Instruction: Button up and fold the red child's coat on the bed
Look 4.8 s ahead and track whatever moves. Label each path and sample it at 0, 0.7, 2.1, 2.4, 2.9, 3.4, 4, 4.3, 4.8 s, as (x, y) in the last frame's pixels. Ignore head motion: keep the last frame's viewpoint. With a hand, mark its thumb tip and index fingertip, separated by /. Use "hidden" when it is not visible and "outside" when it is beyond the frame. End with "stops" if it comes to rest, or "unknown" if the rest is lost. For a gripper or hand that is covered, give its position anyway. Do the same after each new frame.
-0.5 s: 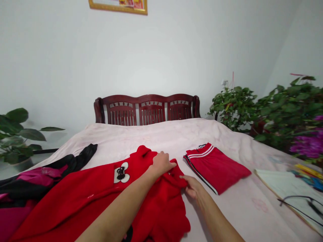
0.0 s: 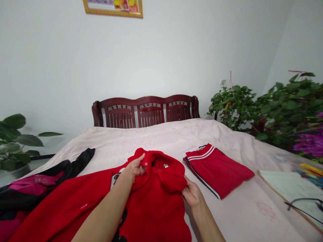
red child's coat: (124, 202) (124, 204) (112, 211) (111, 217) (111, 217) (111, 217) (143, 197) (145, 198) (139, 199)
folded red pants with white stripes: (219, 169) (219, 169) (219, 169) (217, 166) hidden hidden (228, 166) stops
magenta and black jacket: (33, 192) (33, 192) (33, 192) (33, 192) (33, 192) (33, 192) outside outside outside
left hand: (147, 152)/(149, 157) (163, 156)/(160, 154) (170, 194)/(168, 190) (148, 210)/(154, 194) (131, 241)/(138, 224) (39, 218)/(47, 208) (40, 226)/(44, 224) (66, 220)/(67, 217) (79, 224)/(86, 218)
right hand: (179, 177)/(177, 169) (173, 171)/(167, 173) (174, 166)/(172, 166) (211, 170)/(216, 164) unknown

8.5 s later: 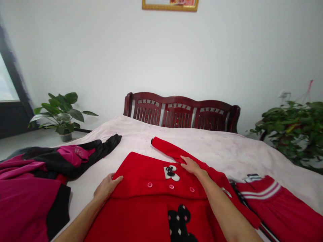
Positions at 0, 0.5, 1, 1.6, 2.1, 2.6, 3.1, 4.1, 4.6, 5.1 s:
red child's coat: (164, 200) (164, 204) (156, 198) (159, 199) (160, 199) (159, 199) (161, 205) (163, 206) (160, 203) (157, 201)
left hand: (122, 175)/(118, 176) (127, 171)/(125, 176) (124, 173)/(118, 175) (136, 189)/(136, 175) (135, 183)/(132, 177) (140, 189)/(139, 176) (142, 190)/(140, 177) outside/(125, 227) outside/(126, 226) outside/(127, 226)
right hand: (183, 164)/(181, 155) (201, 164)/(206, 165) (191, 175)/(190, 165) (213, 203)/(213, 188) (220, 180)/(217, 180) (201, 174)/(207, 170) (205, 193)/(208, 183) outside unknown

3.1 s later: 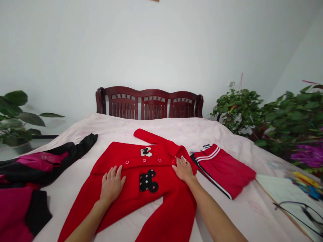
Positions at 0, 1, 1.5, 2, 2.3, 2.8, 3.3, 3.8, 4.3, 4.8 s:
red child's coat: (141, 182) (141, 181) (139, 180) (137, 179) (137, 179) (137, 179) (140, 173) stops
left hand: (123, 175)/(121, 165) (103, 230)/(111, 203) (104, 228)/(111, 203) (104, 227)/(112, 202) (103, 228)/(111, 203) (141, 178)/(141, 175) (154, 163)/(154, 154) (154, 160)/(157, 155) (152, 156)/(154, 152) (151, 160)/(153, 155)
right hand: (174, 165)/(177, 157) (181, 231)/(166, 216) unknown

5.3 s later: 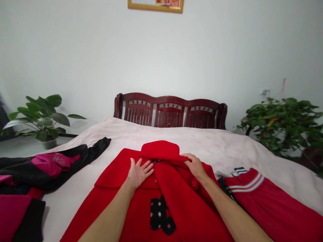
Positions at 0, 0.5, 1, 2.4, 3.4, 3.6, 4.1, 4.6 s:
red child's coat: (149, 195) (151, 192) (148, 202) (146, 200) (147, 203) (146, 203) (146, 206) (147, 206)
left hand: (136, 157)/(143, 157) (153, 155)/(149, 153) (179, 209)/(179, 214) (96, 191)/(99, 183) (103, 176)/(99, 179) (104, 177)/(99, 182) (97, 187)/(87, 196) (104, 191)/(97, 194)
right hand: (184, 159)/(179, 155) (190, 160)/(187, 156) (181, 191)/(179, 181) (177, 185)/(178, 174) (175, 193)/(174, 181) stops

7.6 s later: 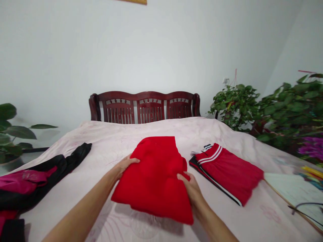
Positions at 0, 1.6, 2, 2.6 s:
red child's coat: (155, 176) (136, 189) (136, 189) (142, 187)
right hand: (178, 173)/(181, 171) (171, 152)/(172, 153) (170, 152)/(170, 158) (173, 156)/(172, 154)

